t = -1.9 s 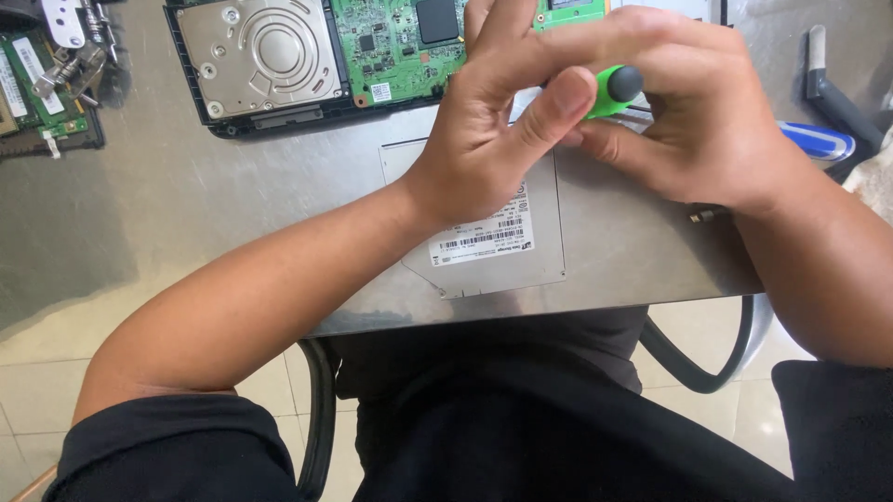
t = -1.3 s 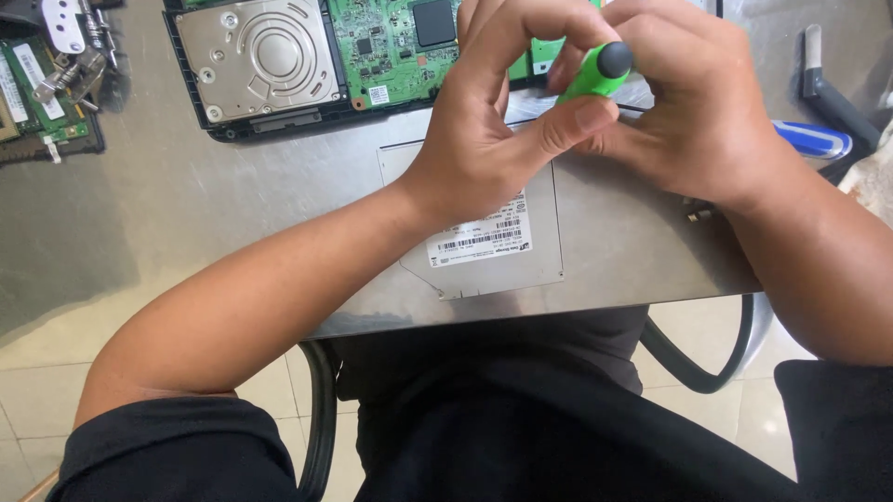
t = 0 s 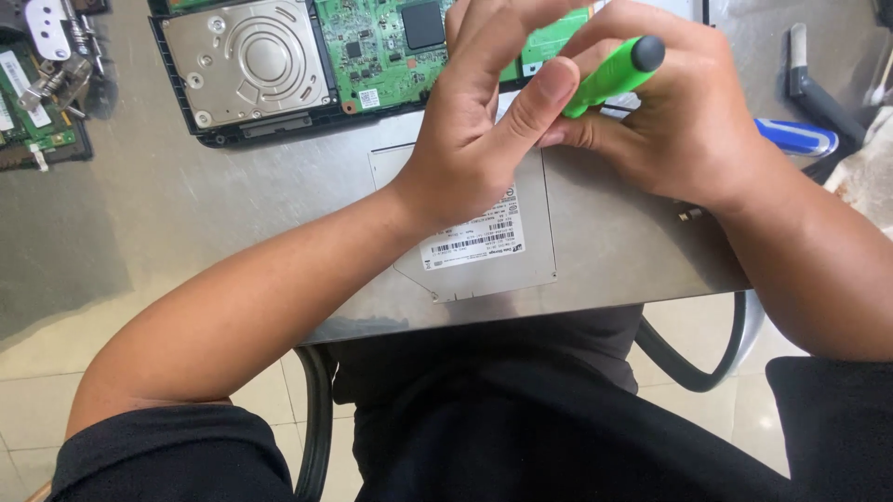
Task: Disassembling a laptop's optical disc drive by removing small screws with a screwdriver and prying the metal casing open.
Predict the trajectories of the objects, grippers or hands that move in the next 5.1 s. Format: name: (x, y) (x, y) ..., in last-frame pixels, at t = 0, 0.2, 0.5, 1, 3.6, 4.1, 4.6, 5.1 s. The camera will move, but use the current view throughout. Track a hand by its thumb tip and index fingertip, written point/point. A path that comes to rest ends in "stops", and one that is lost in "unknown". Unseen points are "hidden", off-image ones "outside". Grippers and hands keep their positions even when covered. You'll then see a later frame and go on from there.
green-handled screwdriver: (608, 78) (598, 63) (596, 39) (636, 22) hidden hidden (661, 52) (652, 26)
slim optical disc drive: (470, 226) (469, 225) (468, 222) (473, 213) (473, 213) (476, 196) (515, 212) (536, 200)
labelled metal drive cover: (470, 226) (469, 225) (468, 222) (473, 213) (473, 213) (476, 196) (515, 212) (536, 200)
left hand: (564, 71)/(590, 9) (583, 87)/(602, 40) (558, 73)/(569, 2) outside outside (487, 231)/(502, 213) (536, 315)/(523, 248) (560, 242)/(561, 147)
right hand: (532, 125)/(565, 94) (560, 114)/(568, 72) (552, 107)/(546, 60) (586, 83)/(613, 9) unknown

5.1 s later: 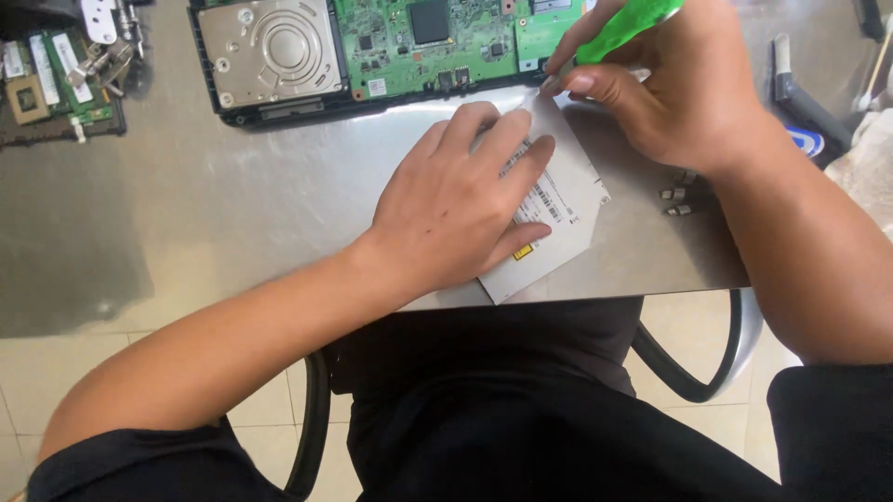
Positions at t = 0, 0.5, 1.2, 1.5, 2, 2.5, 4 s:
green-handled screwdriver: (617, 33) (664, 25) (617, 47) (620, 49) (625, 69) (615, 73) (593, 62)
slim optical disc drive: (525, 201) (503, 217) (534, 209) stops
labelled metal drive cover: (525, 201) (503, 217) (534, 209) stops
left hand: (539, 234)/(538, 142) (527, 229)/(487, 151) (529, 230)/(515, 129) (526, 229)/(514, 128) (524, 235)/(516, 128) (525, 236)/(517, 131) (526, 238)/(524, 129)
right hand: (560, 71)/(568, 66) (614, 63)/(625, 39) (566, 93)/(581, 64) (557, 106)/(584, 61) (546, 111)/(565, 97) (552, 121)/(577, 72) (609, 92)/(619, 26)

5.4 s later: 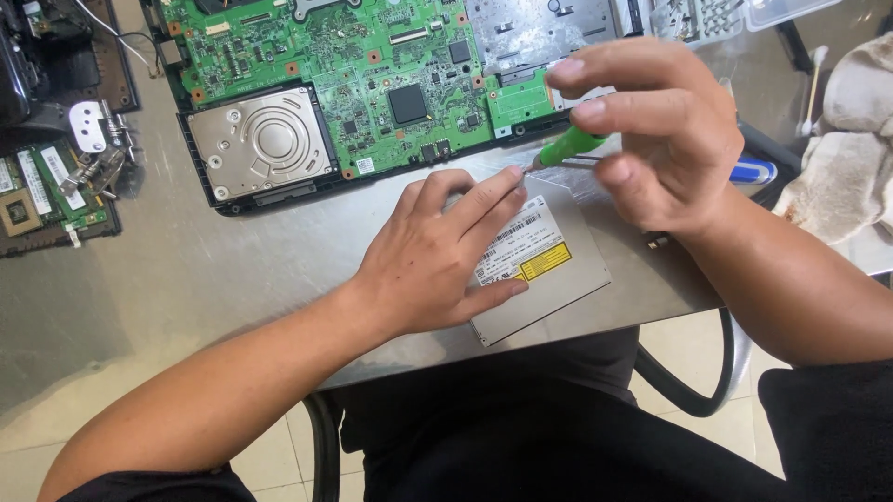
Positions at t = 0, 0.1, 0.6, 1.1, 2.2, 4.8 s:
green-handled screwdriver: (572, 144) (573, 146) (570, 145) (577, 124) (592, 109) hidden
left hand: (524, 286)/(518, 193) (525, 287)/(518, 193) (524, 287)/(516, 193) (525, 289)/(516, 193) (525, 289)/(517, 191) (528, 305)/(519, 206)
right hand: (606, 172)/(589, 114) (589, 163)/(591, 110) (595, 174)/(588, 112) (595, 137)/(596, 79) (613, 113)/(614, 62) unknown

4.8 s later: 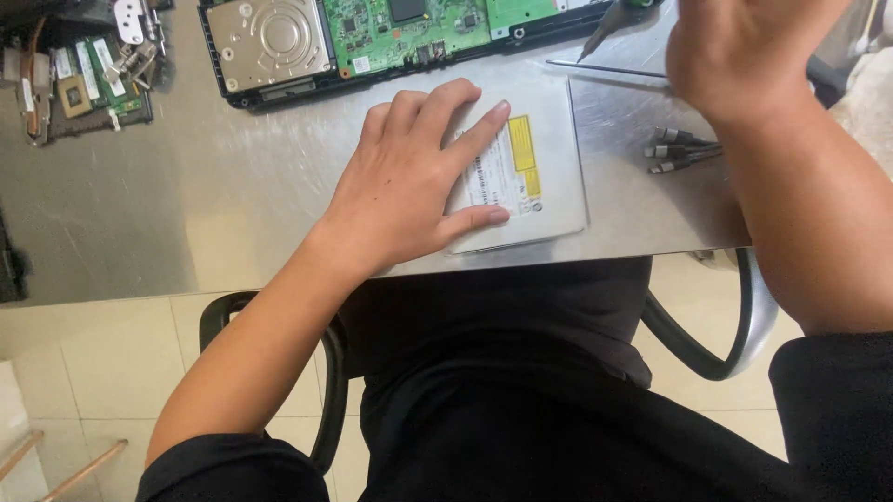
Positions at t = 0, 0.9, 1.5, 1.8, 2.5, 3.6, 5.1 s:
green-handled screwdriver: hidden (577, 65) (602, 251) (601, 299) (583, 320) (615, 357) (548, 386)
slim optical disc drive: (511, 165) (477, 174) (451, 225) (462, 262) (461, 302) (460, 308) (465, 324)
labelled metal drive cover: (511, 165) (477, 174) (444, 212) (460, 250) (475, 299) (549, 281) (477, 325)
left hand: (503, 218)/(497, 106) (484, 244)/(441, 174) (380, 233)/(381, 224) (402, 258)/(403, 253) (432, 415)/(410, 198) (389, 340)/(412, 212) (449, 381)/(433, 211)

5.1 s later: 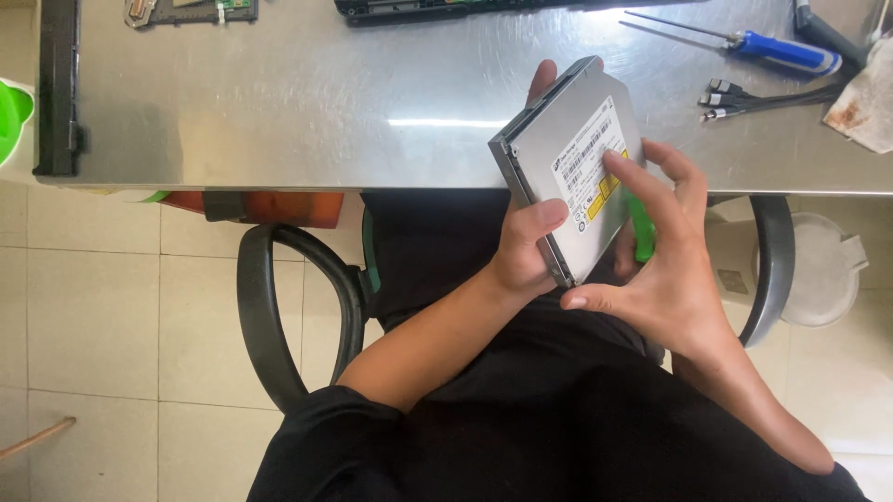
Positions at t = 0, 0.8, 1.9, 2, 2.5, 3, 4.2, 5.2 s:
green-handled screwdriver: (642, 230) (708, 218) (738, 200) (741, 198) (742, 194) (752, 199) (718, 184) (782, 165)
slim optical disc drive: (572, 170) (598, 154) (593, 159) (595, 158) (587, 170) (584, 164) (587, 161) (654, 214)
labelled metal drive cover: (583, 170) (602, 153) (595, 160) (597, 158) (770, 98) (793, 79) (630, 66) (630, 66)
left hand: (564, 202)/(551, 75) (550, 150)/(562, 74) (530, 137)/(553, 78) (531, 137)/(553, 79) (485, 133)/(550, 85) (486, 131)/(542, 83) (534, 148)/(508, 78) (667, 229)/(631, 153)
right hand: (566, 300)/(606, 164) (637, 215)/(678, 161) (646, 235)/(682, 185) (649, 237)/(684, 185) (796, 170)/(748, 158) (850, 133)/(802, 167) (754, 145)/(695, 145) (737, 202)/(714, 200)

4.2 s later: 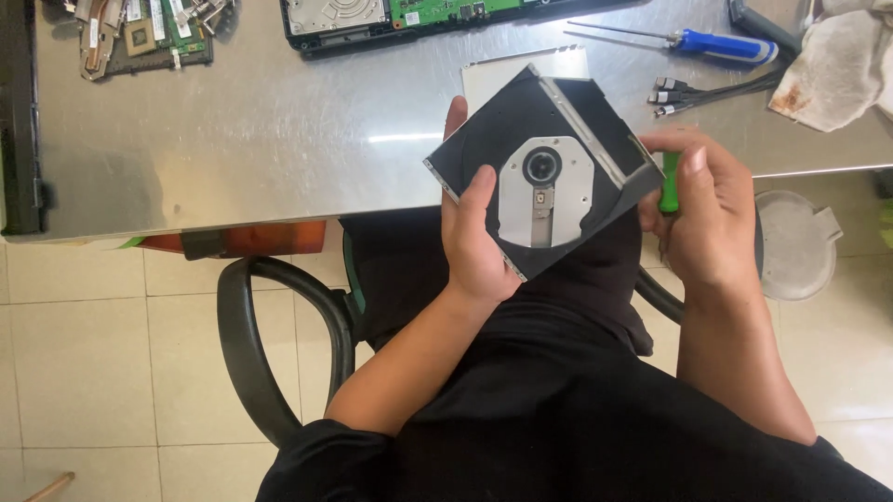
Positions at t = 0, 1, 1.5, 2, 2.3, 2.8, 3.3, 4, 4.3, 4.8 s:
green-handled screwdriver: (668, 184) (719, 163) (698, 168) (679, 180) (673, 240) (679, 225) (680, 191) (692, 217) (689, 216) (678, 232)
slim optical disc drive: (541, 174) (606, 221) (580, 195) (564, 174) (594, 178) (590, 174) (569, 203) (564, 184) (567, 181) (534, 193)
left hand: (486, 168)/(457, 103) (620, 234)/(571, 168) (600, 211)/(535, 154) (585, 192)/(515, 123) (517, 156)/(564, 144) (527, 167)/(550, 118) (504, 232)/(561, 170) (461, 167)/(537, 122) (467, 164)/(524, 113) (437, 203)/(484, 99)
right hand: (694, 145)/(644, 148) (680, 203)/(666, 200) (657, 174)/(681, 198) (636, 172)/(654, 193) (694, 156)/(671, 133) (691, 152)/(677, 153) (670, 176)/(673, 165) (698, 210)/(671, 187) (695, 201)/(666, 180) (662, 249)/(648, 214)

